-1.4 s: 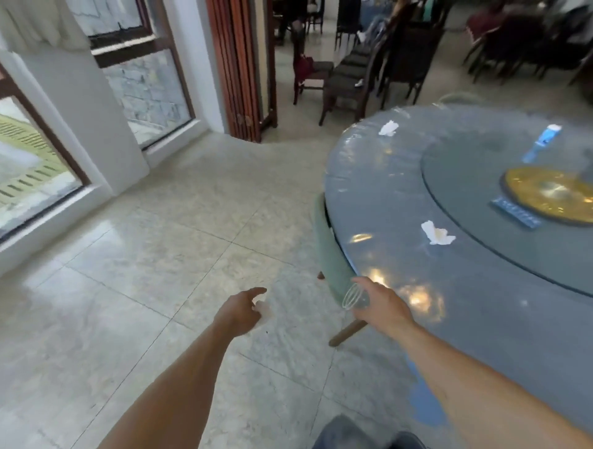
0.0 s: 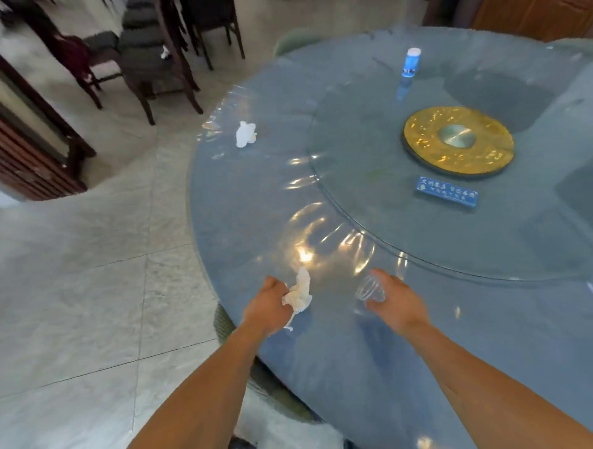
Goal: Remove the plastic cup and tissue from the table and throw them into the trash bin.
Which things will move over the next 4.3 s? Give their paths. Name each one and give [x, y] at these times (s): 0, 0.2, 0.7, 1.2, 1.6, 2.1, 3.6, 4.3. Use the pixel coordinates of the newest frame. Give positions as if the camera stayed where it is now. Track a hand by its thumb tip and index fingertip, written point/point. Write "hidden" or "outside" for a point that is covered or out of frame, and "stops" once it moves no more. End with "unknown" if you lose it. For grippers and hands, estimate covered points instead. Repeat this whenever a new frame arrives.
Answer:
clear plastic cup: [371, 289] [285, 276] [158, 259] [195, 190] [236, 162] [253, 163] outside outside
crumpled stained tissue: [298, 294] [159, 299] outside [68, 171] [153, 127] [220, 116] outside outside
crumpled white tissue: [246, 134] [246, 134] [246, 134] [246, 134] [246, 134] [249, 128] outside outside
left hand: [288, 303]/[280, 296] [187, 306]/[185, 303] [79, 304]/[85, 281] [127, 201]/[128, 205] [186, 160]/[192, 158] [236, 145]/[242, 147] outside outside
right hand: [361, 300]/[361, 268] [274, 290]/[276, 257] [153, 269]/[157, 238] [191, 194]/[200, 172] [229, 166]/[244, 149] [245, 165]/[265, 156] outside outside

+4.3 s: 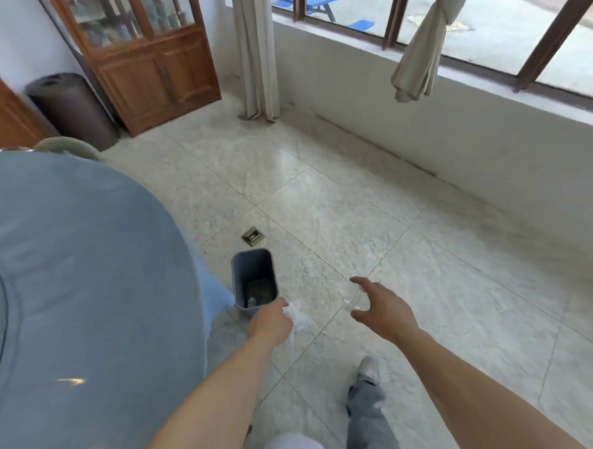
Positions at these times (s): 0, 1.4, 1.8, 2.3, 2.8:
clear plastic cup: [358, 298] [273, 218] [261, 239] [254, 271] [259, 286]
crumpled stained tissue: [297, 318] [254, 255] [252, 267] [259, 286] [264, 298]
crumpled white tissue: [297, 318] [253, 251] [250, 263] [258, 283] [262, 295]
left hand: [280, 319]/[287, 307] [255, 256]/[248, 262] [252, 266]/[245, 273] [257, 284]/[256, 292] [263, 296]/[262, 303]
right hand: [353, 309]/[352, 275] [277, 223]/[261, 214] [262, 244]/[250, 239] [255, 273]/[248, 269] [260, 288]/[251, 284]

